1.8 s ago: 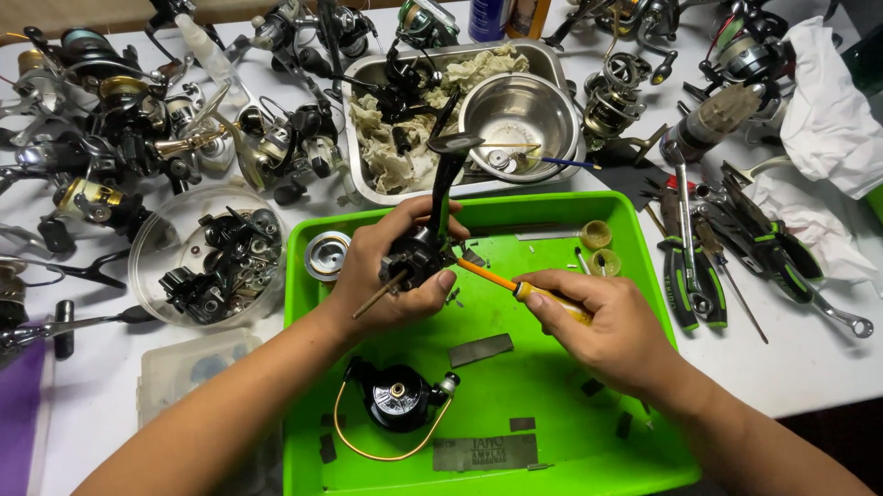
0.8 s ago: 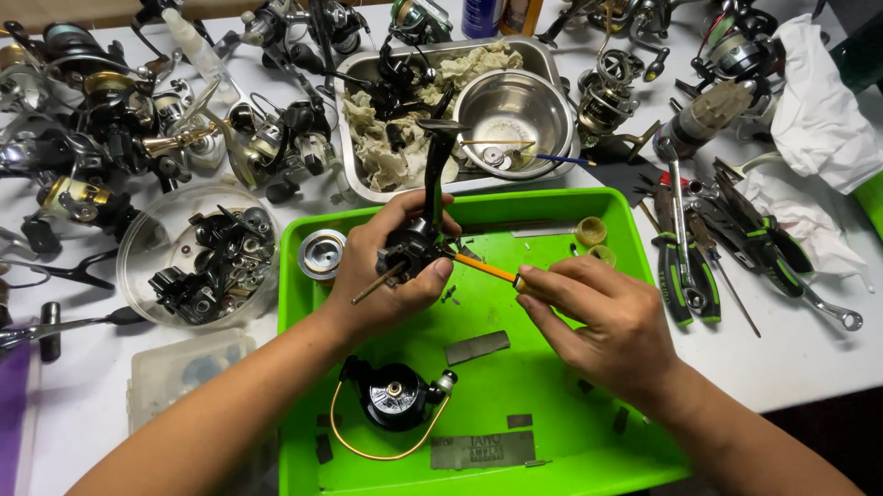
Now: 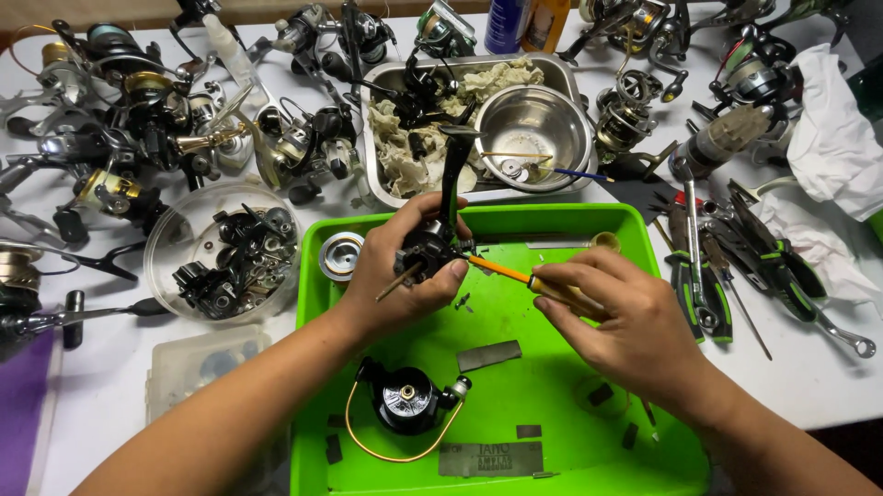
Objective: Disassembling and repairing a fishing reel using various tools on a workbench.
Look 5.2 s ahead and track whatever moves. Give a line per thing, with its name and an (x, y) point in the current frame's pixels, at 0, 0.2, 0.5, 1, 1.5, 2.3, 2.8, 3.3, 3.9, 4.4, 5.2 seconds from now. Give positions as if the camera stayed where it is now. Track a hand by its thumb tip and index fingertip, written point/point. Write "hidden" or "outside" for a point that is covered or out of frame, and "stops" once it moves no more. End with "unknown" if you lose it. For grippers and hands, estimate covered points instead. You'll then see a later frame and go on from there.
black fishing reel body: (432, 244) (426, 237) (419, 229) (428, 227) (430, 226) (427, 226) (440, 227) (441, 226) (430, 222) stops
orange screwdriver with yellow handle: (535, 282) (532, 281) (528, 276) (536, 273) (538, 275) (559, 275) (529, 262) (493, 255) (593, 228) (528, 297) (513, 298)
left hand: (464, 269)/(460, 206) (460, 255)/(456, 197) (446, 238)/(447, 190) (452, 236)/(454, 198) (457, 240)/(458, 204) (454, 237)/(456, 200) (439, 229)/(463, 201) (457, 244)/(470, 207) (434, 218)/(451, 192) (442, 225)/(454, 199) (450, 235)/(454, 198)
right hand: (546, 296)/(535, 271) (548, 293)/(532, 249) (538, 310)/(537, 249) (554, 297)/(546, 249) (554, 303)/(543, 237) (575, 299)/(562, 270) (487, 274)/(491, 257) (478, 260)/(479, 256) (588, 263)/(588, 223) (543, 328)/(531, 288) (527, 329)/(518, 292)

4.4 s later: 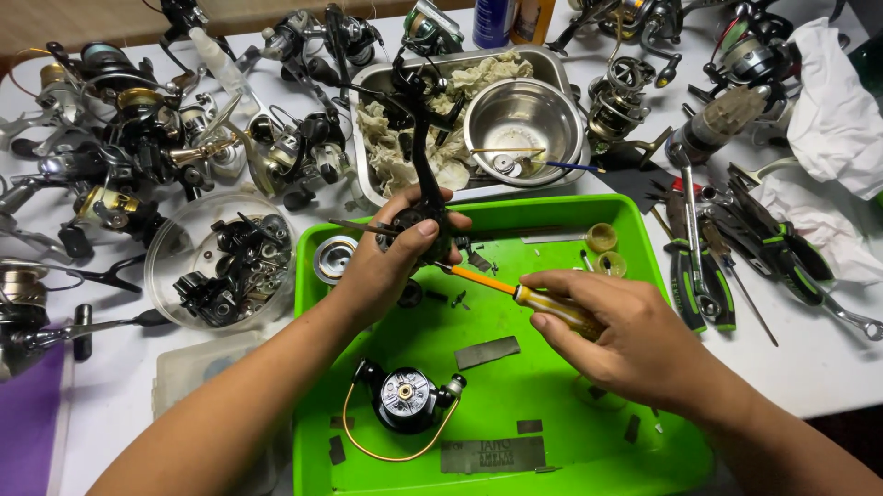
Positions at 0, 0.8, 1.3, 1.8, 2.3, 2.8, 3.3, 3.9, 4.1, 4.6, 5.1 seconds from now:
black fishing reel body: (424, 225) (419, 225) (413, 227) (406, 224) (411, 218) (419, 222) (420, 220) (426, 226) stops
orange screwdriver with yellow handle: (521, 293) (507, 295) (502, 292) (491, 287) (504, 273) (520, 269) (516, 273) (524, 272) (527, 276) stops
left hand: (433, 225)/(446, 198) (442, 234)/(446, 197) (444, 235)/(430, 162) (436, 227)/(430, 170) (444, 231)/(431, 164) (453, 234)/(442, 179) (450, 233)/(442, 184) (456, 239)/(447, 191) stops
right hand: (538, 324)/(525, 285) (522, 325)/(512, 289) (507, 302)/(485, 283) (494, 299)/(480, 278) (509, 280)/(499, 263) (531, 291)/(520, 269) (536, 285)/(518, 236) (544, 290)/(528, 240) (545, 284)/(525, 239) (544, 302)/(535, 233) (549, 288)/(523, 249)

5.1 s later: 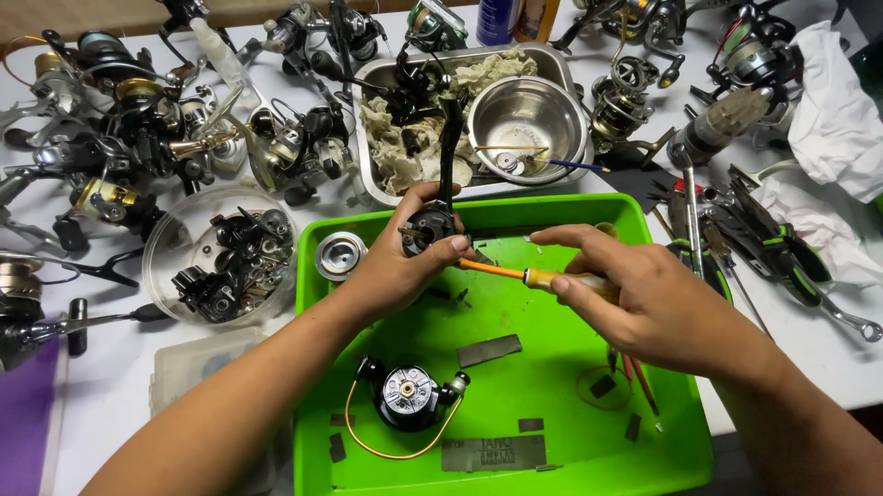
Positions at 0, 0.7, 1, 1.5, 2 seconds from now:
orange screwdriver with yellow handle: (533, 277) (538, 277) (567, 283) (563, 284) (607, 265)
left hand: (464, 242)/(454, 194) (464, 241)/(452, 193) (462, 240)/(458, 194) (464, 258)/(468, 213) (468, 259)/(469, 216)
right hand: (555, 287)/(528, 247) (558, 301)/(536, 276) (586, 303)/(572, 281) (583, 303)/(569, 280) (626, 291)/(615, 265)

